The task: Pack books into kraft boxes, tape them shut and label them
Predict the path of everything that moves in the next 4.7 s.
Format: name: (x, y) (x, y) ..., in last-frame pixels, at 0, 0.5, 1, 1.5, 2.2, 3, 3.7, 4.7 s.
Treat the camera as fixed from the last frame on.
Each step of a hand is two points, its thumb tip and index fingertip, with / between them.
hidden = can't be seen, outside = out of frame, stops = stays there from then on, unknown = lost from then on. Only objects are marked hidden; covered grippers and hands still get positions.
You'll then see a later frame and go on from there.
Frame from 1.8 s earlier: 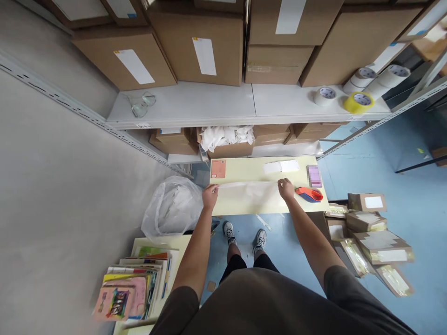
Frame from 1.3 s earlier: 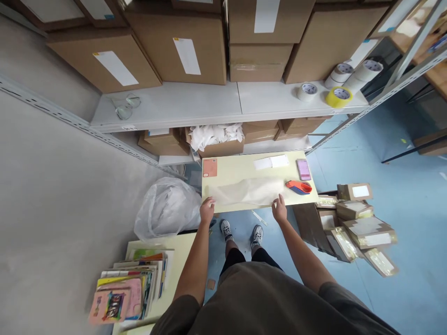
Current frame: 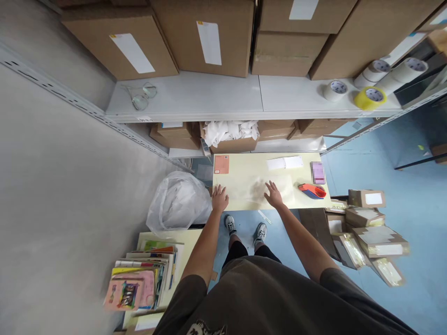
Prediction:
translucent white foam wrap sheet: (253, 193) (253, 190) (253, 190) (253, 190) (257, 192) (262, 194) (256, 190) (253, 188)
small salmon-pink book: (221, 165) (221, 164) (213, 169) (228, 188) (231, 185) (245, 190) (240, 185) (244, 183)
left hand: (228, 197)/(225, 187) (217, 173)/(215, 169) (210, 178)/(210, 173) (218, 197)/(216, 192) (226, 194)/(227, 192) (246, 203)/(250, 197) (238, 195)/(236, 189) (241, 191)/(238, 187)
right hand: (265, 193)/(265, 183) (226, 176)/(225, 168) (219, 175)/(220, 172) (238, 193)/(239, 187) (236, 199)/(233, 190) (247, 198)/(245, 193) (246, 192)/(247, 187) (251, 190)/(248, 187)

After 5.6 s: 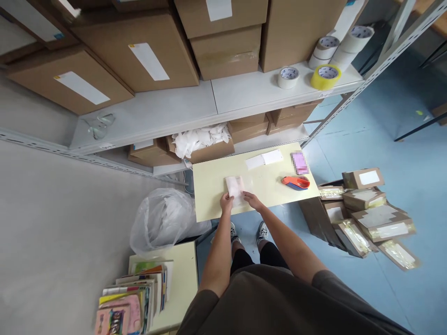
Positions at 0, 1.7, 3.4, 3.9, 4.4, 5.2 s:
translucent white foam wrap sheet: (237, 189) (199, 180) (203, 180) stops
small salmon-pink book: (234, 187) (198, 179) hidden hidden hidden hidden
right hand: (242, 197)/(240, 193) (203, 181)/(205, 177) outside outside outside (202, 301)/(194, 279)

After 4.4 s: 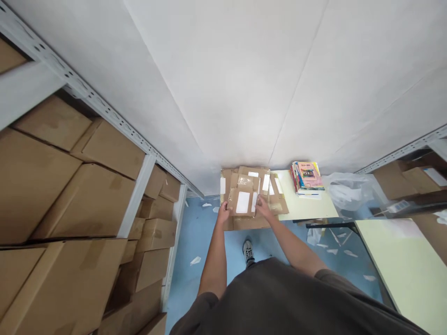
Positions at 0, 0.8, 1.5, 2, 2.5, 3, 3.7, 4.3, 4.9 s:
small kraft box with white labels: (248, 193) (385, 219) outside outside (422, 258) outside outside outside outside
left hand: (234, 206)/(232, 203) (344, 220)/(338, 201) (437, 263)/(435, 251) (411, 240)/(410, 235) unknown
right hand: (254, 205)/(254, 196) (392, 241)/(389, 230) outside outside (400, 274)/(405, 272) (432, 290)/(429, 284) outside outside outside

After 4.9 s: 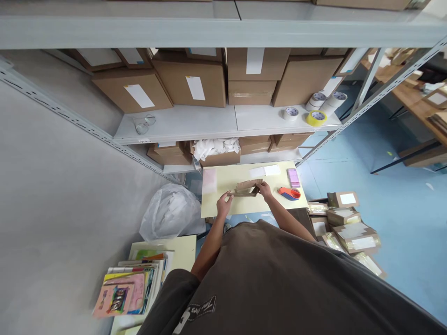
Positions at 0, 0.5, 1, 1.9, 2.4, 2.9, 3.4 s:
left hand: (232, 196)/(232, 192) (230, 197)/(230, 196) (236, 202)/(235, 201) (233, 199)/(232, 198) (235, 196)/(229, 185) (236, 198)/(234, 186) (238, 193)/(229, 187)
right hand: (256, 183)/(258, 185) (255, 188)/(258, 187) (253, 188)/(256, 186) (253, 192)/(252, 192) (249, 199)/(251, 189) unknown

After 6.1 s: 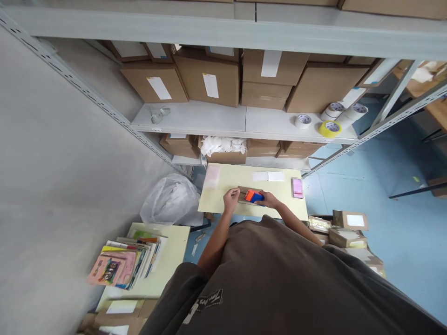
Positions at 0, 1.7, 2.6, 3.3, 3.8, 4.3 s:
small kraft box with white labels: (244, 195) (244, 198) (244, 196) (250, 197) (253, 195) (258, 196)
orange and blue tape dispenser: (254, 196) (248, 194) (249, 194) (252, 194) (276, 200) (285, 202)
left hand: (239, 191)/(240, 191) (237, 195)/(233, 194) (241, 201)/(239, 188) (240, 193)/(242, 193) (240, 193)/(241, 194) (244, 194)/(246, 195)
right hand: (255, 203)/(256, 197) (248, 195)/(256, 195) (248, 195)/(257, 195) (250, 195)/(259, 196) (273, 200)/(281, 201) (283, 202)/(291, 204)

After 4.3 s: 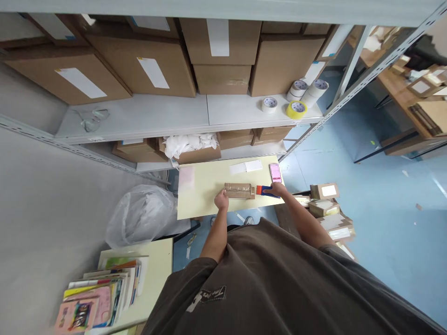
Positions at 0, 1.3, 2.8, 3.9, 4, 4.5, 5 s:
small kraft box with white labels: (238, 191) (238, 191) (227, 185) (229, 190) (228, 188) (228, 192) (228, 191)
left hand: (224, 192)/(226, 191) (226, 193)/(227, 193) (218, 192)/(213, 183) (219, 197)/(222, 187) (218, 196)/(222, 189) (223, 199)/(223, 198) (223, 199)/(223, 198)
right hand: (263, 192)/(271, 191) (245, 196)/(247, 190) (239, 192)/(240, 180) (238, 194)/(232, 190) (238, 191)/(233, 184) stops

